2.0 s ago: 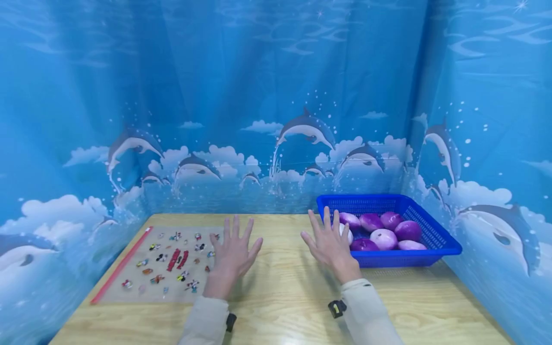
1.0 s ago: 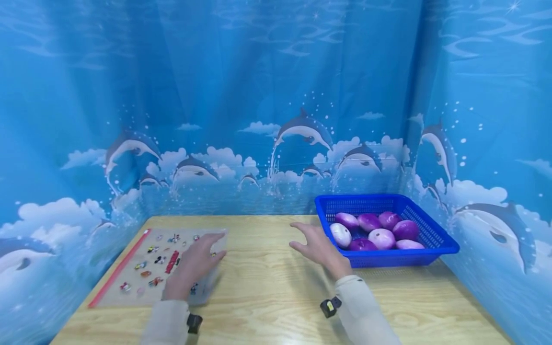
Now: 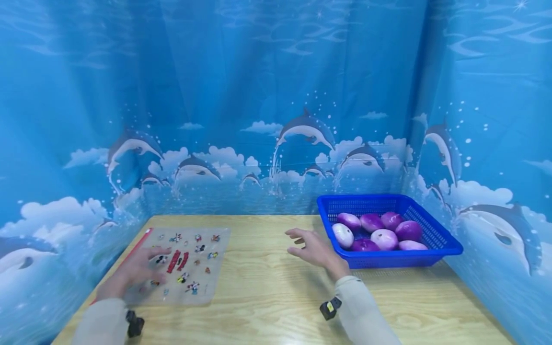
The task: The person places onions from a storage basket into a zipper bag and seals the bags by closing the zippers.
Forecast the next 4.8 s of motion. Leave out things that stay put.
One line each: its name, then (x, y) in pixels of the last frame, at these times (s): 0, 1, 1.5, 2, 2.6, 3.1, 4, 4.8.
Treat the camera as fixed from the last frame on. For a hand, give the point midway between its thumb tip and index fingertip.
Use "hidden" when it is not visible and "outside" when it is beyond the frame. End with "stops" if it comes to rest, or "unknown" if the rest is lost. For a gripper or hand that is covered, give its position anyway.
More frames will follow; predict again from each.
clear cartoon-print zipper bag with red zipper: (171, 265) (193, 260) (196, 260) (191, 270) (193, 271) (201, 276) (211, 277) (211, 277)
left hand: (168, 264) (190, 266) (201, 272) (210, 272) (218, 276) (231, 272) (240, 277) (264, 280)

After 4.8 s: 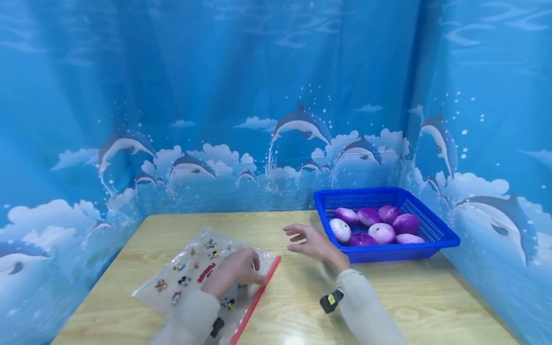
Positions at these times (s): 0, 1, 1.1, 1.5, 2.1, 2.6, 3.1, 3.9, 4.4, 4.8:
clear cartoon-print zipper bag with red zipper: (205, 278) (209, 274) (210, 273) (214, 267) (221, 265) (224, 264) (232, 264) (231, 265) (233, 264) (237, 263)
left hand: (261, 278) (258, 270) (258, 266) (259, 252) (265, 244) (268, 245) (272, 249) (270, 246) (268, 246) (257, 235)
right hand: (285, 239) (284, 240) (283, 240) (278, 241) (270, 249) (273, 253) (276, 252) (276, 250) (280, 251) (282, 254)

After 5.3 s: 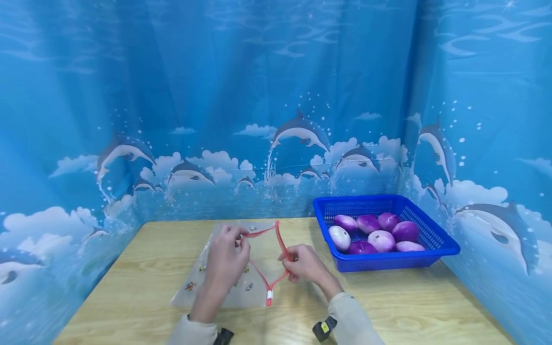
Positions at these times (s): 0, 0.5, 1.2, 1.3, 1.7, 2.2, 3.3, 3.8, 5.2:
left hand: (245, 239) (252, 243) (254, 248) (251, 245) (232, 235) (224, 239) (243, 243) (249, 247) (253, 254)
right hand: (281, 263) (273, 259) (274, 260) (274, 262) (273, 269) (277, 266) (276, 247) (281, 246) (281, 244)

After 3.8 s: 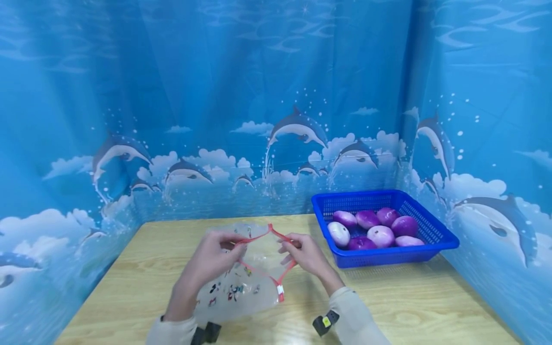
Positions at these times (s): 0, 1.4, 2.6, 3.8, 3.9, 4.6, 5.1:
clear cartoon-print zipper bag with red zipper: (243, 278) (246, 278) (242, 267) (243, 257) (243, 255) (235, 261) (236, 270)
left hand: (247, 245) (251, 253) (232, 241) (232, 231) (232, 230) (226, 224) (230, 230)

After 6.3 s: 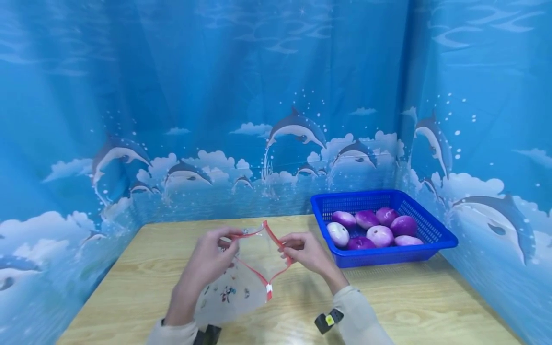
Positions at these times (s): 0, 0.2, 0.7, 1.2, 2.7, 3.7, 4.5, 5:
right hand: (281, 247) (282, 247) (283, 247) (283, 247) (288, 249) (317, 223) (335, 226) (336, 226)

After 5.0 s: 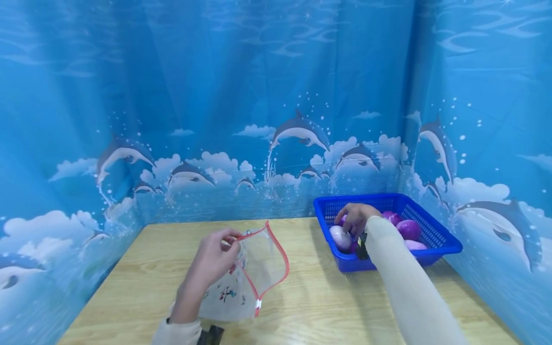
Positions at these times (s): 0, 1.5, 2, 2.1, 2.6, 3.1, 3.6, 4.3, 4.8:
pale purple onion: (340, 238) (340, 238) (340, 238) (340, 238) (341, 239) (342, 240) (341, 235) (335, 219) (318, 219)
right hand: (339, 229) (331, 233) (330, 233) (331, 234) (333, 233) (333, 236) (335, 231) (331, 214) (315, 215)

